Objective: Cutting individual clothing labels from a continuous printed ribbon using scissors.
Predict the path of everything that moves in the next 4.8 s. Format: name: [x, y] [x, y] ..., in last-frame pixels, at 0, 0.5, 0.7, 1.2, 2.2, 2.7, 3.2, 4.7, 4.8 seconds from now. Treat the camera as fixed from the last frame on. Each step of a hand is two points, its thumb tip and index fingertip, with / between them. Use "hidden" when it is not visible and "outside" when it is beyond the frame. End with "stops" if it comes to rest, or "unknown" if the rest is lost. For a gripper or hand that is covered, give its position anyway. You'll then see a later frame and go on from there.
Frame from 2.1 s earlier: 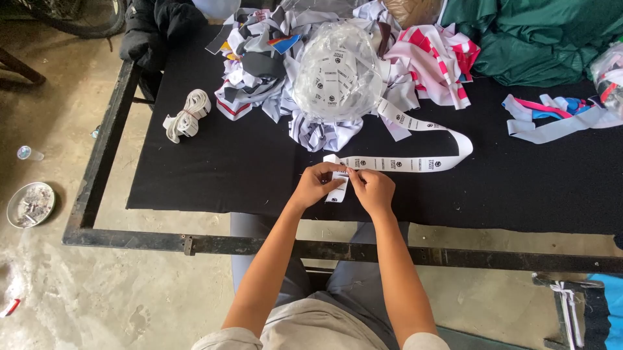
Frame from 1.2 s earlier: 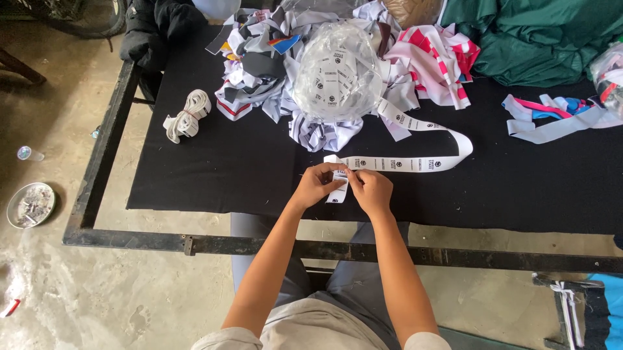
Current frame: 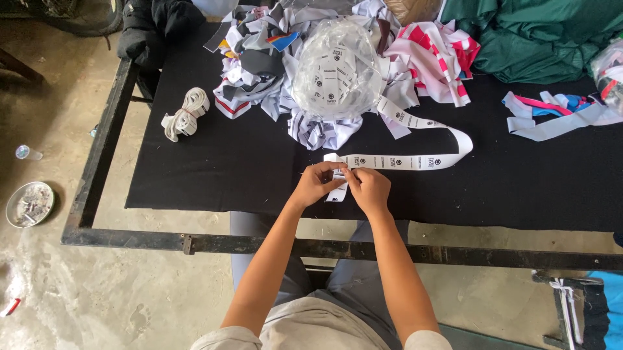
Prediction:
small red and green thread snips: [348, 173] [348, 173] [348, 174] [358, 168] [371, 167] [365, 168] [368, 167] [326, 78] [317, 86]
left hand: [344, 183]/[346, 167] [344, 184]/[346, 169] [343, 183]/[346, 169] [342, 174]/[338, 157] [343, 178]/[340, 168] [338, 176]/[337, 167] [338, 177]/[337, 168] [336, 180]/[340, 177] [337, 180]/[341, 177]
right hand: [344, 169]/[352, 182] [344, 169]/[353, 183] [344, 169]/[353, 182] [365, 161]/[353, 172] [358, 166]/[361, 165] [353, 167]/[360, 158] [354, 163]/[357, 163] [321, 92]/[322, 84] [314, 98]/[312, 82]

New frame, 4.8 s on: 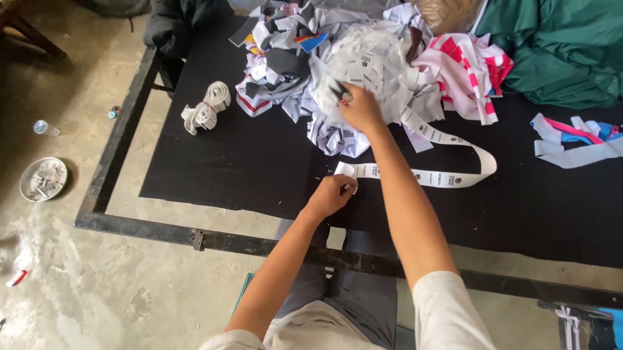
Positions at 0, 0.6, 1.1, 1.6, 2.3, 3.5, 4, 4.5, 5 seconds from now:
white printed label ribbon: [448, 180] [445, 182] [442, 183] [442, 181] [445, 180] [448, 180] [446, 179] [408, 164] [392, 166]
small red and green thread snips: [342, 92] [359, 142] [374, 191] [375, 191] [380, 172] [381, 184] [382, 180] [440, 187] [454, 190]
left hand: [352, 190]/[357, 187] [349, 180]/[353, 176] [349, 176]/[340, 152] [351, 175]/[342, 150] [350, 179]/[339, 146] [357, 180]/[353, 182] [355, 176]/[353, 179] [316, 165]/[320, 166] [276, 157]/[282, 157]
right hand: [337, 104]/[337, 87] [346, 142]/[353, 138] [371, 180]/[358, 161] [371, 178]/[357, 160] [379, 162]/[357, 150] [371, 169]/[356, 162] [375, 169]/[361, 155] [447, 170]/[449, 153] [464, 174]/[466, 159]

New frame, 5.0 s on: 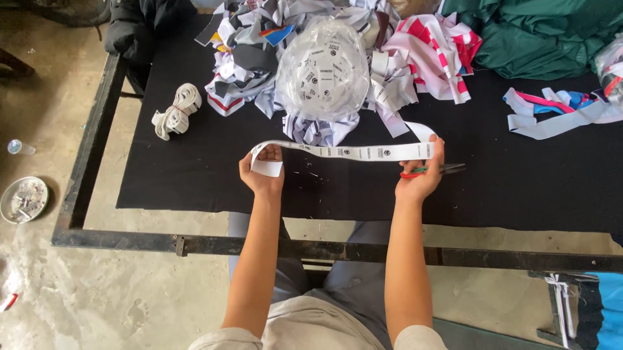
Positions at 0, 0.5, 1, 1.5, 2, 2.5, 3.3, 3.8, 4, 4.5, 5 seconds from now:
white printed label ribbon: [370, 153] [352, 157] [340, 159] [335, 158] [328, 162] [344, 156] [350, 143] [351, 147] [352, 146] [353, 148] [372, 152]
small red and green thread snips: [431, 171] [348, 180] [333, 192] [327, 195] [349, 179] [374, 162] [384, 162] [360, 171] [363, 170] [387, 166] [417, 169]
left hand: [251, 154]/[258, 153] [324, 162]/[320, 160] [325, 160]/[318, 147] [322, 161]/[318, 146] [322, 164]/[318, 146] [329, 172]/[326, 149] [321, 164]/[316, 143] [323, 165]/[317, 144] [324, 165]/[318, 145] [327, 173]/[326, 153] [318, 167]/[315, 148]
right hand: [439, 154]/[440, 139] [337, 168]/[329, 168] [323, 182]/[325, 184] [320, 185]/[315, 183] [337, 169]/[335, 148] [362, 153]/[354, 136] [378, 151]/[375, 138] [350, 162]/[333, 155] [354, 160]/[338, 150] [389, 149]/[374, 135] [425, 152]/[420, 136]

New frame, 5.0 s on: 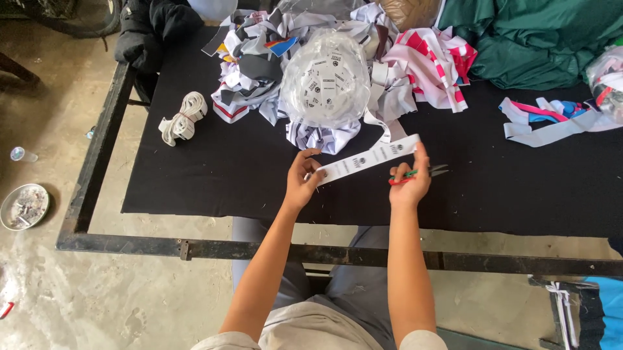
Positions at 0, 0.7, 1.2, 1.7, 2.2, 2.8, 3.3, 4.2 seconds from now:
white printed label ribbon: [375, 157] [352, 168] [354, 163] [350, 156] [380, 145] stops
small red and green thread snips: [419, 174] [371, 170] [362, 182] [377, 176] [413, 169] [359, 181] [374, 174] [379, 168]
left hand: [323, 171]/[320, 152] [315, 158]/[312, 150] [308, 153]/[304, 147] [330, 167]/[327, 155] [322, 161]/[317, 150] [324, 163]/[322, 149] [330, 168]/[321, 148] [309, 155]/[298, 144]
right hand: [427, 157]/[421, 142] [364, 163]/[355, 154] [355, 167]/[336, 162] [381, 158]/[364, 142] [408, 157]/[421, 142] [349, 171]/[333, 160] [371, 159]/[353, 145] [371, 156]/[370, 148]

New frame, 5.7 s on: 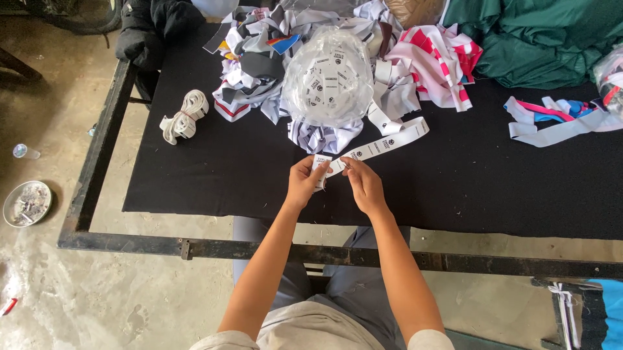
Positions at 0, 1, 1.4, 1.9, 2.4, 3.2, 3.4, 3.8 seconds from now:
left hand: [327, 165]/[326, 164] [334, 169]/[336, 172] [335, 169]/[337, 172] [335, 170]/[337, 172] [335, 170]/[337, 171] [335, 170]/[337, 172] [341, 176]/[343, 170] [341, 179]/[342, 171]

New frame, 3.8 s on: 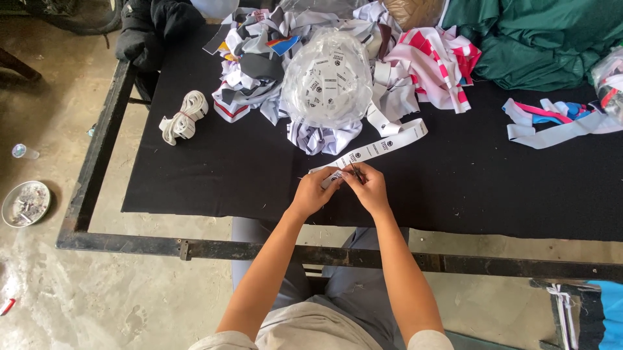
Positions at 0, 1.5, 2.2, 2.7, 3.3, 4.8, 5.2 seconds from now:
white printed label ribbon: [380, 148] [380, 148] [375, 149] [376, 149] [380, 160] [395, 175] [395, 156]
small red and green thread snips: [357, 174] [349, 179] [354, 178] [356, 177] [362, 174] [344, 181] [387, 169]
left hand: [341, 180]/[342, 172] [337, 173]/[334, 169] [322, 160]/[319, 161] [313, 155]/[310, 157] [295, 152]/[294, 152] [331, 166]/[323, 155] [330, 170]/[325, 157]
right hand: [341, 173]/[342, 171] [330, 188]/[331, 169] [334, 186]/[333, 171] [334, 185]/[334, 173] [339, 177]/[340, 169] [334, 178]/[336, 156] [372, 161]/[375, 141]

